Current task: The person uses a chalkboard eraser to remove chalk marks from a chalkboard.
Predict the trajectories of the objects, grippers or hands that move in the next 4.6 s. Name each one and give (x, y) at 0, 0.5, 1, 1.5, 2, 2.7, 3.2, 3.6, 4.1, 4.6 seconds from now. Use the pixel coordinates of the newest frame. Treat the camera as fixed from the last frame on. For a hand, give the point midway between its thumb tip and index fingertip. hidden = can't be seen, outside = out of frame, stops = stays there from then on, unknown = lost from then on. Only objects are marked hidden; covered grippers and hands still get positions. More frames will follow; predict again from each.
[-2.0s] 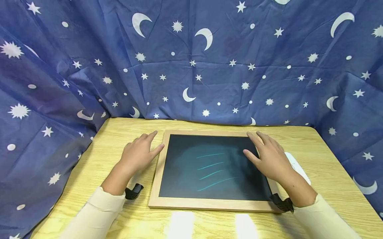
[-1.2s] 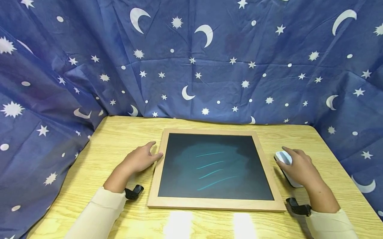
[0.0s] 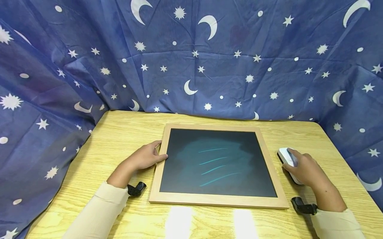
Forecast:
white chalkboard eraser: (291, 165) (286, 160) (273, 155) (252, 147) (235, 144) (217, 146) (207, 149) (205, 151) (206, 151) (213, 149)
right hand: (286, 157) (280, 153) (267, 148) (248, 143) (230, 142) (212, 145) (202, 150) (199, 152) (200, 152) (207, 151)

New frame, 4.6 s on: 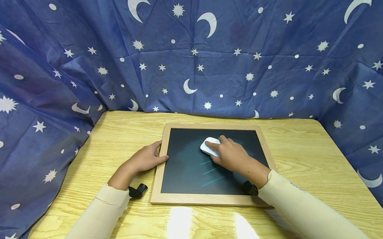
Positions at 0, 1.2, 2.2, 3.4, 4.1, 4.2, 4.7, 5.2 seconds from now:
white chalkboard eraser: (214, 149) (247, 149) (216, 149) (239, 148) (250, 149) (249, 149) (234, 148) (213, 148)
right hand: (208, 150) (241, 148) (209, 150) (232, 148) (243, 148) (242, 148) (227, 148) (206, 149)

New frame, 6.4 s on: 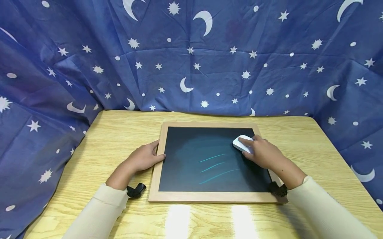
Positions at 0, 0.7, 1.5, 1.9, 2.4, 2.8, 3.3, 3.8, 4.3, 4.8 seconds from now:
white chalkboard eraser: (247, 146) (251, 147) (203, 147) (197, 148) (219, 146) (241, 148) (253, 150) (249, 151) (228, 155) (204, 160)
right hand: (240, 146) (244, 146) (197, 148) (191, 150) (213, 147) (235, 148) (246, 151) (242, 153) (222, 158) (198, 163)

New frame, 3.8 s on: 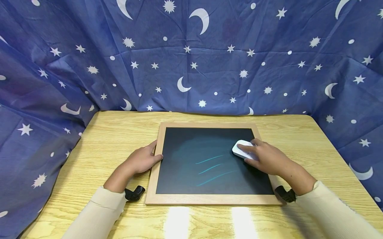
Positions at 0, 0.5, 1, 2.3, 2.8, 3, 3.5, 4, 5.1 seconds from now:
white chalkboard eraser: (247, 151) (226, 155) (202, 160) (253, 157) (243, 156) (230, 155) (198, 159) (207, 158) (245, 154)
right hand: (240, 153) (220, 158) (196, 164) (246, 159) (236, 159) (224, 158) (193, 164) (202, 162) (238, 157)

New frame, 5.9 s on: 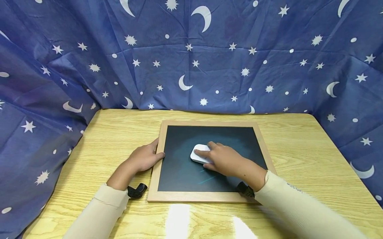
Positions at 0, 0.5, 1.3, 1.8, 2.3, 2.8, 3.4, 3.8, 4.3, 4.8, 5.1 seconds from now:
white chalkboard eraser: (205, 155) (199, 157) (241, 154) (247, 155) (234, 159) (210, 165) (214, 165) (236, 162) (249, 162) (244, 162) (231, 163)
right hand: (199, 159) (193, 161) (234, 157) (241, 158) (228, 161) (204, 170) (208, 170) (230, 166) (242, 165) (236, 165) (225, 167)

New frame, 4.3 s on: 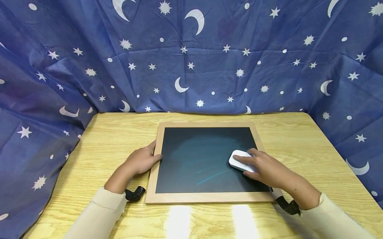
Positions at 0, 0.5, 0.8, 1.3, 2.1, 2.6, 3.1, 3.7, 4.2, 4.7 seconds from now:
white chalkboard eraser: (245, 162) (241, 162) (227, 163) (206, 166) (202, 167) (230, 162) (255, 162) (246, 165) (217, 174) (200, 176)
right hand: (238, 165) (233, 165) (221, 168) (200, 172) (197, 172) (225, 165) (248, 166) (240, 170) (211, 179) (193, 182)

